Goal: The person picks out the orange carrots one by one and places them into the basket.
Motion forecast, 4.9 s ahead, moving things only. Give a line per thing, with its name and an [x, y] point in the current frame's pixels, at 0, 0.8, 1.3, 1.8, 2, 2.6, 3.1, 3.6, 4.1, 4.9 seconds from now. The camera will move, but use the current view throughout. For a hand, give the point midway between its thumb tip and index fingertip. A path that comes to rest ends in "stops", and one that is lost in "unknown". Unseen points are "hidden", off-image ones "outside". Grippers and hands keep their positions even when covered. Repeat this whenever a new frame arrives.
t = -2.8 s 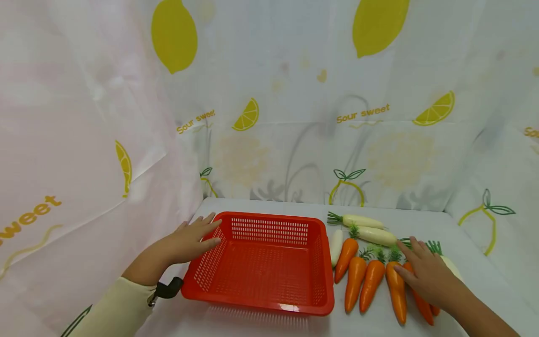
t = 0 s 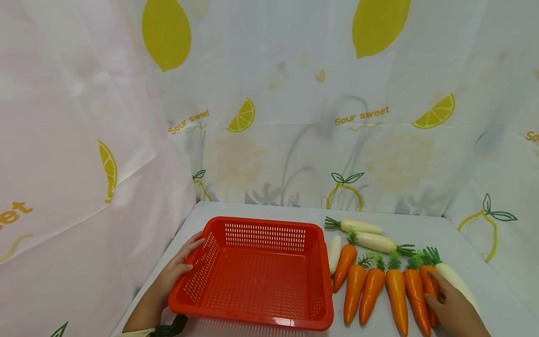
orange carrot with green top: [431, 291] [432, 291] [435, 288] [435, 283] [433, 282] [426, 278] [418, 277] [403, 276] [393, 277] [372, 279]
right hand: [423, 286] [428, 290] [433, 287] [437, 283] [435, 280] [427, 274] [420, 270] [402, 270] [392, 271] [371, 274]

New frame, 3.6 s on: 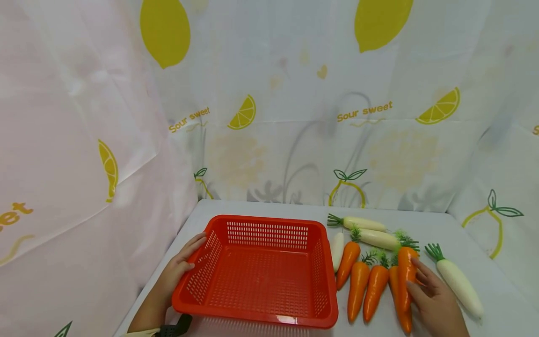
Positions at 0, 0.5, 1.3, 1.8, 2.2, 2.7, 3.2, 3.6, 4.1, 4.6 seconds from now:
orange carrot with green top: [407, 273] [398, 274] [376, 277] [370, 276] [360, 274] [345, 271] [335, 268] [325, 265] [316, 266] [302, 266]
right hand: [406, 268] [396, 269] [375, 272] [368, 270] [359, 269] [344, 263] [332, 260] [323, 258] [313, 258] [298, 259]

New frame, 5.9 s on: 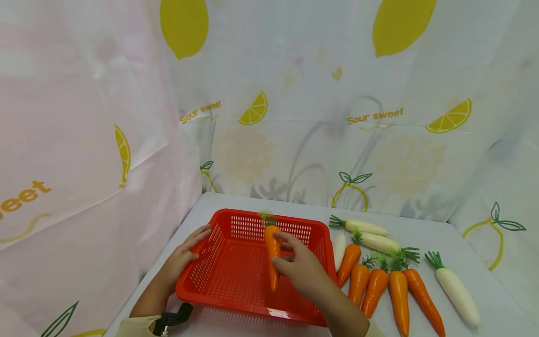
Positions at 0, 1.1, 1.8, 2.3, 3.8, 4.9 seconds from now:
orange carrot with green top: [273, 253] [247, 238] [238, 241] [233, 246] [242, 270] [243, 270]
right hand: [266, 246] [239, 231] [229, 233] [224, 239] [229, 248] [251, 251]

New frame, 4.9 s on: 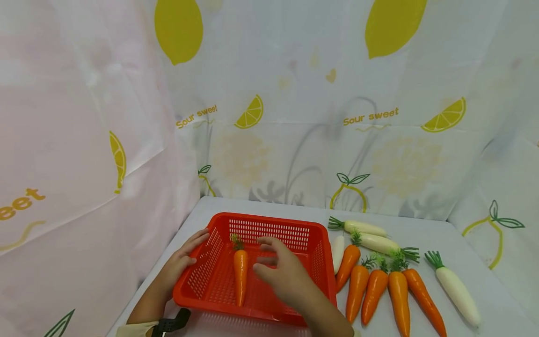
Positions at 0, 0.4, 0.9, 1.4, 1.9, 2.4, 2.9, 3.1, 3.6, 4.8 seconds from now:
right hand: [248, 254] [263, 250] [281, 248] [297, 248] [314, 250] [330, 253] [342, 256] [346, 257] [356, 265] [392, 272]

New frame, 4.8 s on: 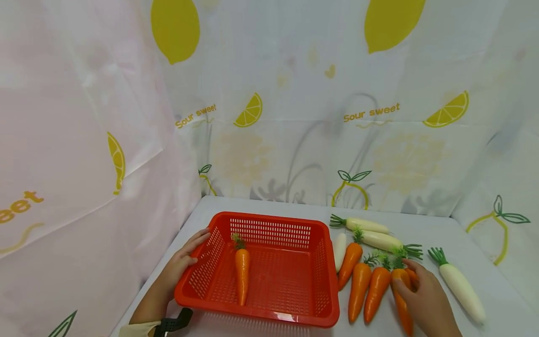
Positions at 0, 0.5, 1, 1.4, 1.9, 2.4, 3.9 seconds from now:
orange carrot with green top: [423, 292] [423, 292] [423, 292] [426, 292] [425, 293] [425, 291] [419, 282]
right hand: [395, 270] [411, 277] [417, 288] [419, 294] [420, 295] [421, 291] [419, 277]

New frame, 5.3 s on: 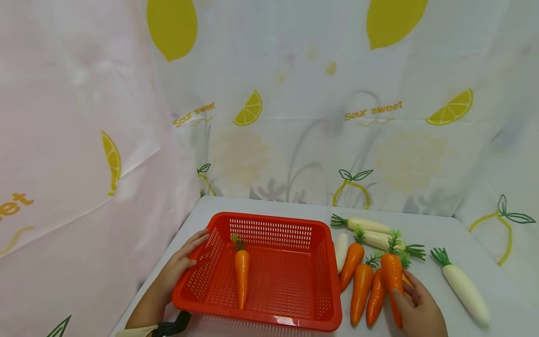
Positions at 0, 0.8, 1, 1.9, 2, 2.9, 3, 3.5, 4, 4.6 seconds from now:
orange carrot with green top: [394, 285] [381, 284] [376, 284] [363, 279] [362, 279] [350, 276] [349, 275] [341, 273] [326, 273] [317, 266]
right hand: [395, 279] [380, 279] [375, 277] [361, 275] [360, 274] [350, 266] [350, 265] [340, 263] [329, 261] [317, 255]

